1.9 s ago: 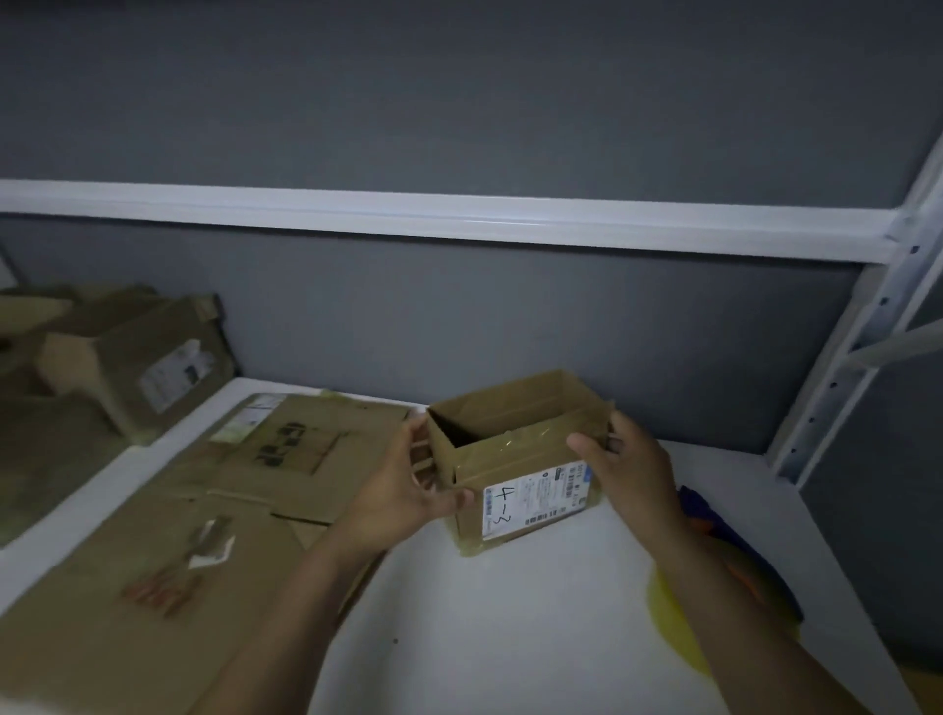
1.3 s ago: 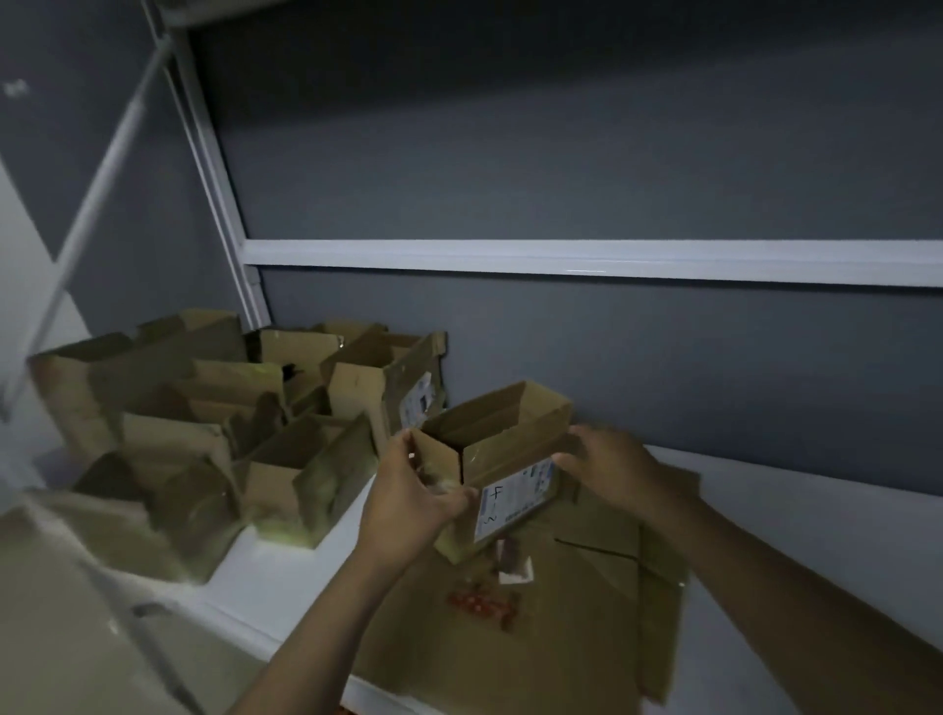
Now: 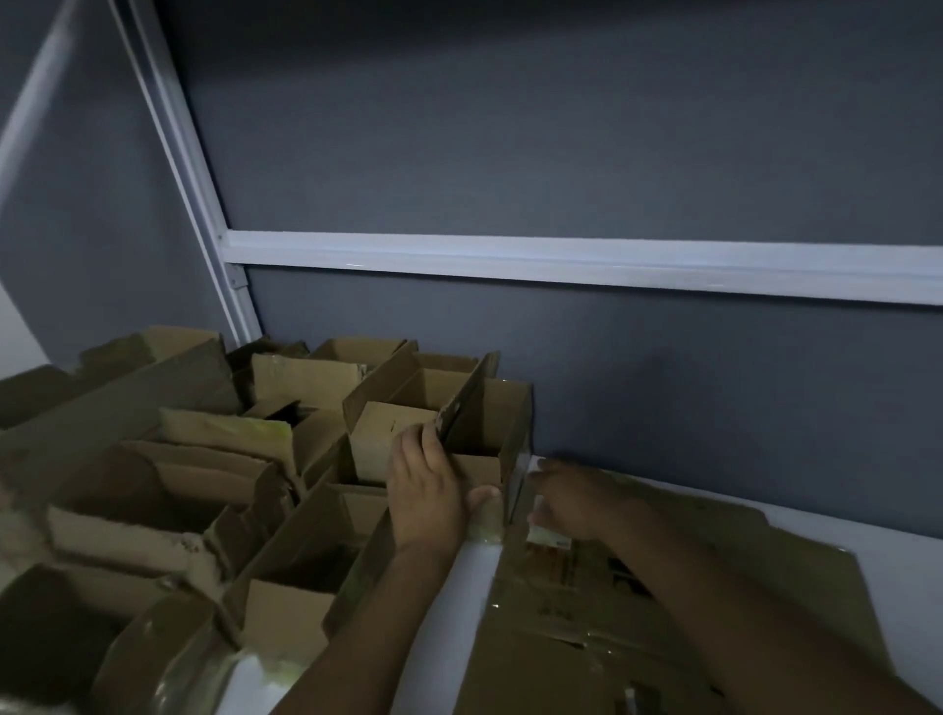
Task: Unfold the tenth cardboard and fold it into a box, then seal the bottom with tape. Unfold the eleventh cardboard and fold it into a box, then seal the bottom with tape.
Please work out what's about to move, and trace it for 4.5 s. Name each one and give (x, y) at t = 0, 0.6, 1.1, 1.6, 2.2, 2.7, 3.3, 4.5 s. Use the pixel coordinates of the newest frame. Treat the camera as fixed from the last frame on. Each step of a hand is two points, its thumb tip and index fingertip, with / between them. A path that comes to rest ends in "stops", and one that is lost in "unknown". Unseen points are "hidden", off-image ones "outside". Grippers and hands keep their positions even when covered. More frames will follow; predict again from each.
larger cardboard box with black and red print: (648, 619) (648, 619) (649, 629) (644, 624) (637, 629) (711, 580) outside (924, 548)
left hand: (503, 486)/(427, 428) outside/(520, 689) outside outside outside outside unknown
right hand: (527, 511)/(525, 481) outside outside outside outside outside unknown

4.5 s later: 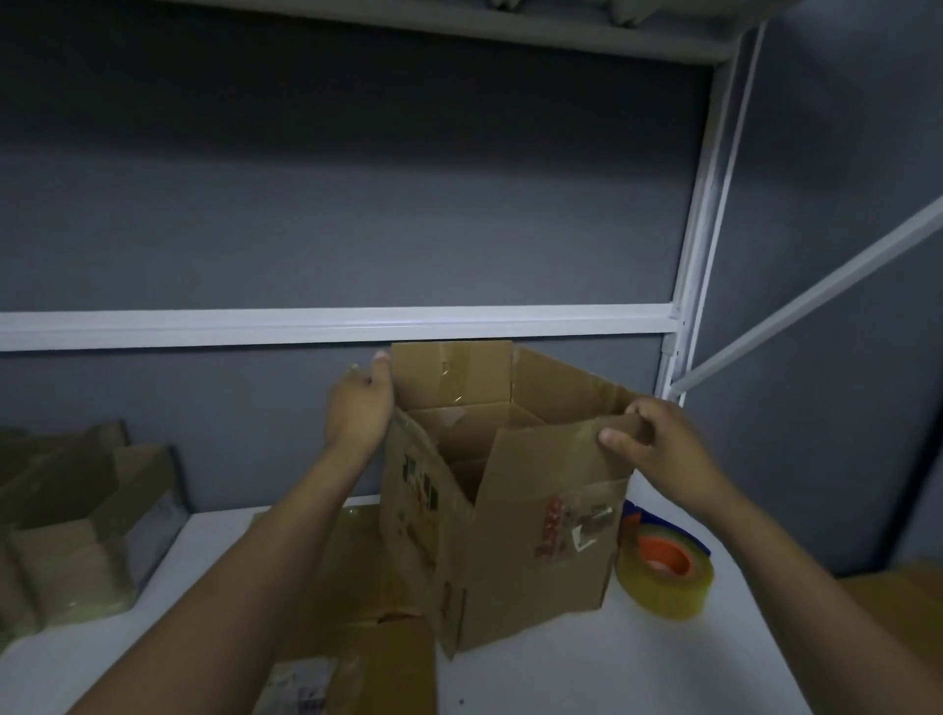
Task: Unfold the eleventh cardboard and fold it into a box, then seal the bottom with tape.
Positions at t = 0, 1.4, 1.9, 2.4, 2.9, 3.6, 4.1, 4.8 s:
larger cardboard box with black and red print: (504, 494) (509, 499) (515, 507) (492, 522) (507, 524) (531, 522) (535, 518) (547, 506)
left hand: (375, 357)/(393, 399) (462, 455)/(453, 437) (458, 457)/(451, 445) (409, 421)/(371, 423) (452, 405)/(448, 393) (476, 447)/(456, 439) (489, 455)/(464, 428) (578, 453)/(545, 427)
right hand: (598, 432)/(622, 436) (557, 472)/(555, 462) (570, 421)/(619, 387) (555, 477)/(540, 450) (579, 455)/(551, 444) (573, 450)/(576, 431) (573, 438)/(574, 429) (645, 478)/(652, 460)

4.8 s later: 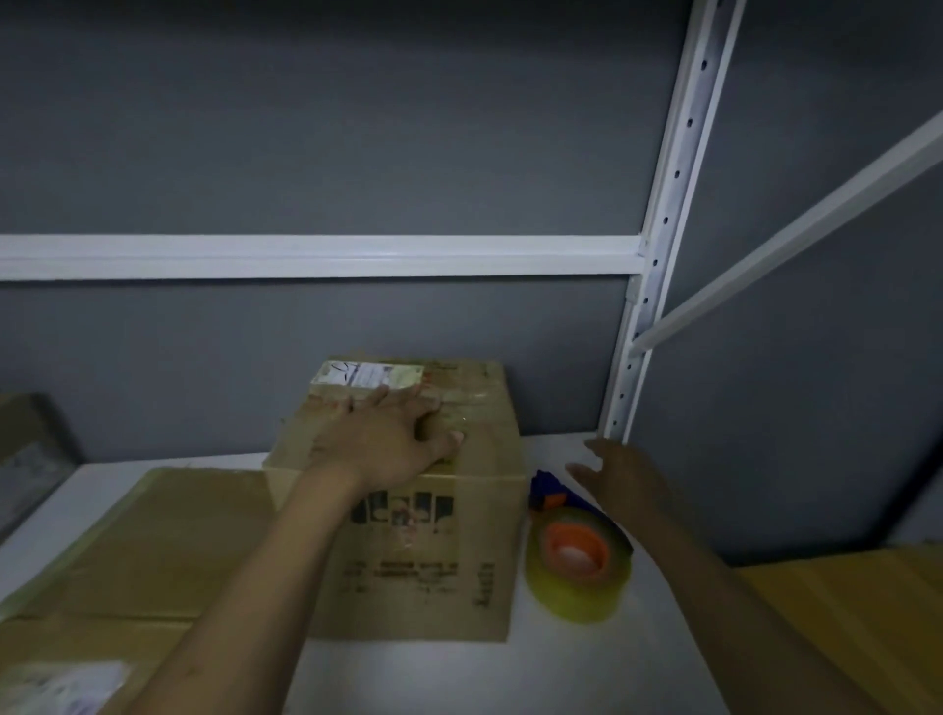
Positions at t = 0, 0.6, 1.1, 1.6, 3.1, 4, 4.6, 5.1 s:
larger cardboard box with black and red print: (410, 498) (408, 503) (405, 484) (406, 477) (406, 477) (406, 477) (401, 481) (410, 490)
blue and orange tape dispenser with yellowish roll: (576, 550) (578, 506) (472, 330) (455, 349) (447, 353) (392, 370) (396, 367) (490, 353)
left hand: (461, 433)/(441, 394) (470, 431)/(445, 401) (425, 414)/(438, 394) (377, 279)/(400, 320) (301, 351)/(302, 332) (278, 393)/(281, 401) (340, 420)/(336, 360) (364, 434)/(342, 374)
right hand: (566, 460)/(586, 435) (602, 501)/(619, 519) (488, 321)/(516, 319) (458, 340)/(484, 306) (440, 358)/(408, 297) (343, 360)/(335, 338) (344, 360)/(346, 345) (458, 344)/(439, 327)

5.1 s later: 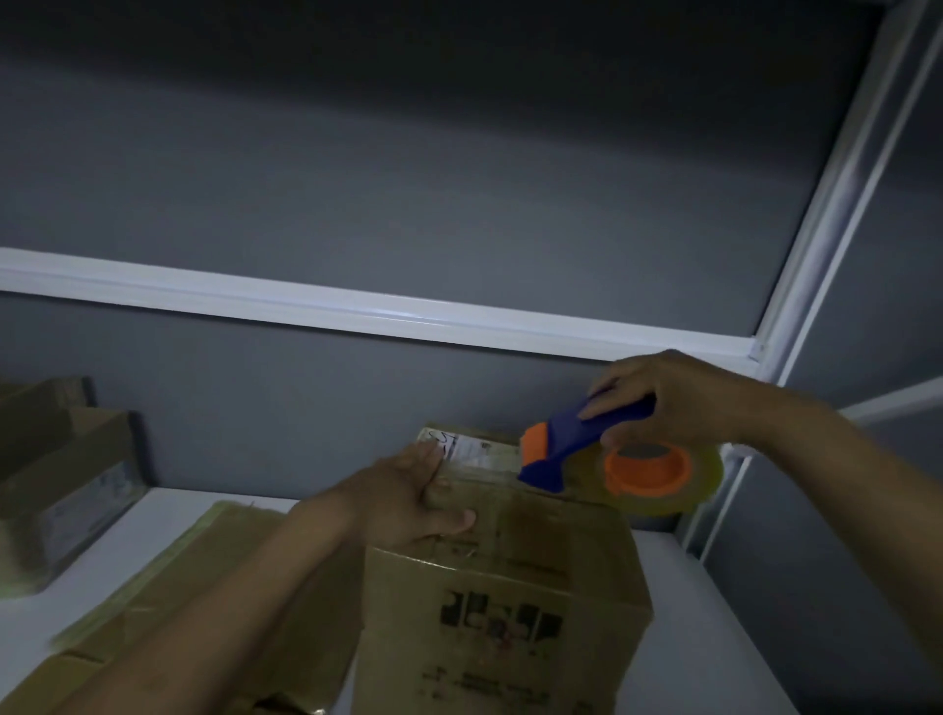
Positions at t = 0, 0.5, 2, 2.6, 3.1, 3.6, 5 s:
larger cardboard box with black and red print: (501, 582) (513, 575) (521, 579) (528, 591) (523, 577) (535, 571) (550, 568)
blue and orange tape dispenser with yellowish roll: (631, 457) (644, 477) (728, 627) (766, 683) (722, 651) (657, 625) (673, 684)
left hand: (473, 518)/(444, 442) (561, 542)/(527, 461) (644, 561)/(622, 494) (629, 598)/(639, 522) (609, 573)/(604, 492) (613, 573)/(610, 490) (630, 543)/(617, 480)
right hand: (598, 443)/(574, 419) (594, 464)/(572, 436) (707, 611)/(693, 556) (761, 693)/(764, 614) (721, 673)/(733, 596) (643, 650)/(661, 608) (600, 527)/(596, 551)

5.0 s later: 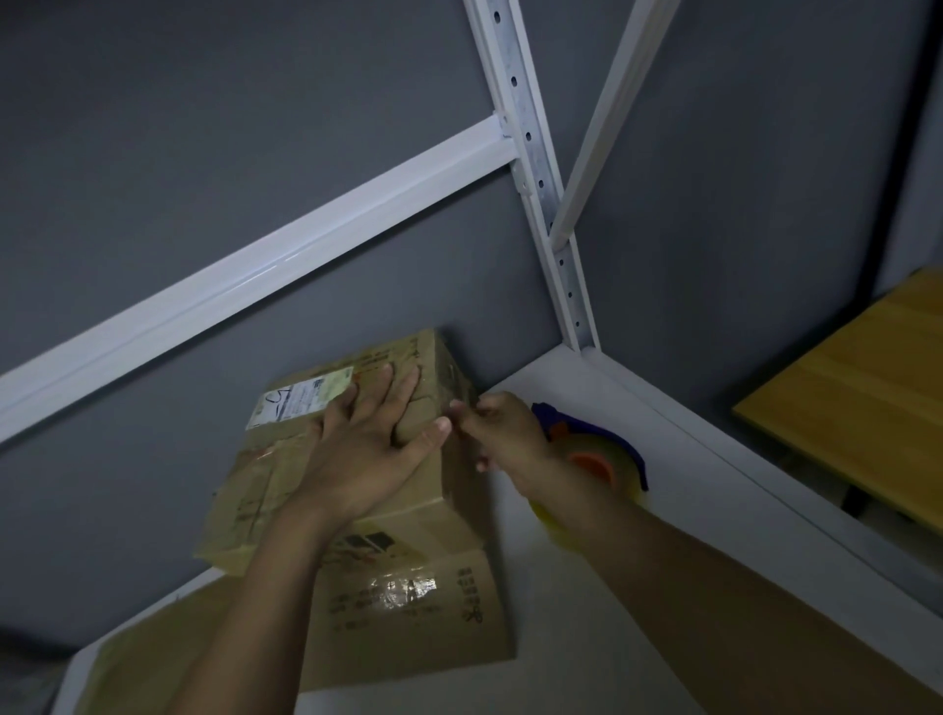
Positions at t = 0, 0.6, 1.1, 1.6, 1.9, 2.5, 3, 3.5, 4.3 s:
larger cardboard box with black and red print: (368, 504) (358, 516) (337, 555) (355, 556) (343, 564) (356, 520) (370, 514) (361, 535) (361, 535)
blue and orange tape dispenser with yellowish roll: (592, 472) (592, 472) (592, 472) (592, 472) (592, 472) (592, 472) (581, 491) (589, 421) (425, 453)
left hand: (438, 420)/(419, 361) (406, 407)/(404, 362) (275, 451)/(252, 427) (257, 568)/(222, 534) (247, 610)/(183, 542) (332, 534)/(277, 497) (392, 502)/(308, 481) (501, 460)/(445, 416) (267, 390)/(296, 411)
right hand: (449, 406)/(461, 427) (449, 421)/(453, 403) (375, 541)/(401, 412) (412, 382)/(418, 355) (345, 526)/(379, 413) (474, 410)/(466, 416) (614, 453)/(623, 452) (618, 416)/(641, 430) (429, 460)/(353, 322)

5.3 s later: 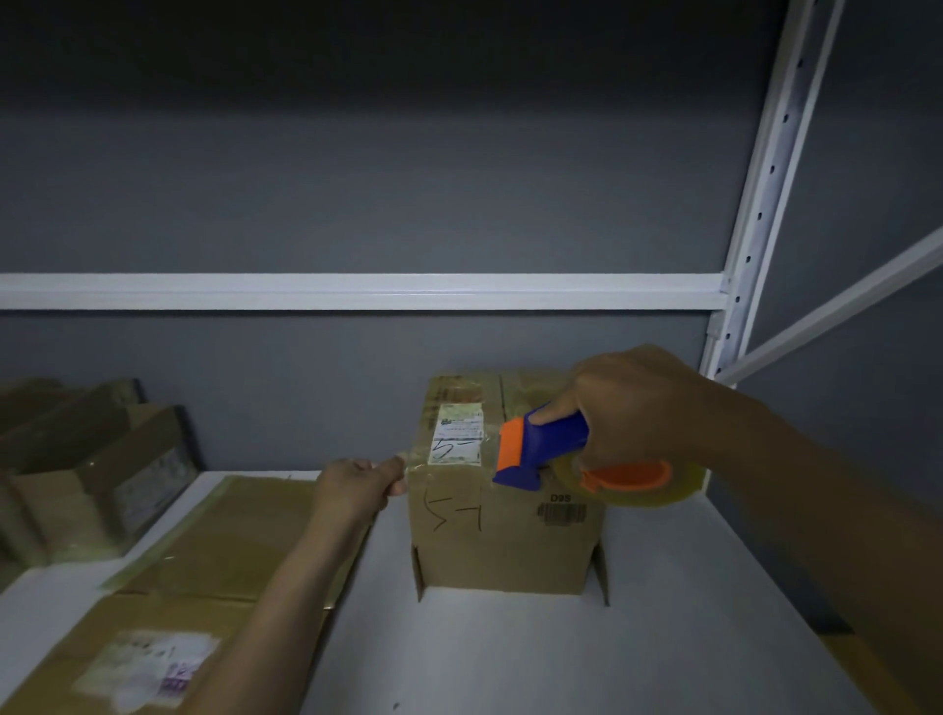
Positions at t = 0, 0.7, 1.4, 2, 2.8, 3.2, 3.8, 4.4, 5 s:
larger cardboard box with black and red print: (504, 486) (510, 481) (531, 470) (525, 465) (518, 463) (522, 459) (521, 465) (527, 472) (513, 466)
blue and orange tape dispenser with yellowish roll: (611, 457) (617, 435) (707, 444) (708, 451) (716, 507) (729, 519) (698, 549) (699, 616) (701, 601)
left hand: (398, 456)/(399, 491) (491, 530)/(483, 437) (471, 508)/(492, 436) (568, 504)/(568, 431) (568, 516)/(603, 431) (593, 480)/(596, 432) (602, 488)/(588, 428) (584, 484)/(576, 428) (560, 479)/(571, 412)
right hand: (561, 447)/(507, 398) (571, 435)/(529, 376) (663, 449)/(625, 387) (667, 455)/(632, 393) (679, 504)/(661, 438) (705, 531)/(696, 456) (659, 527)/(654, 467) (680, 586)/(673, 570) (596, 440)/(557, 463)

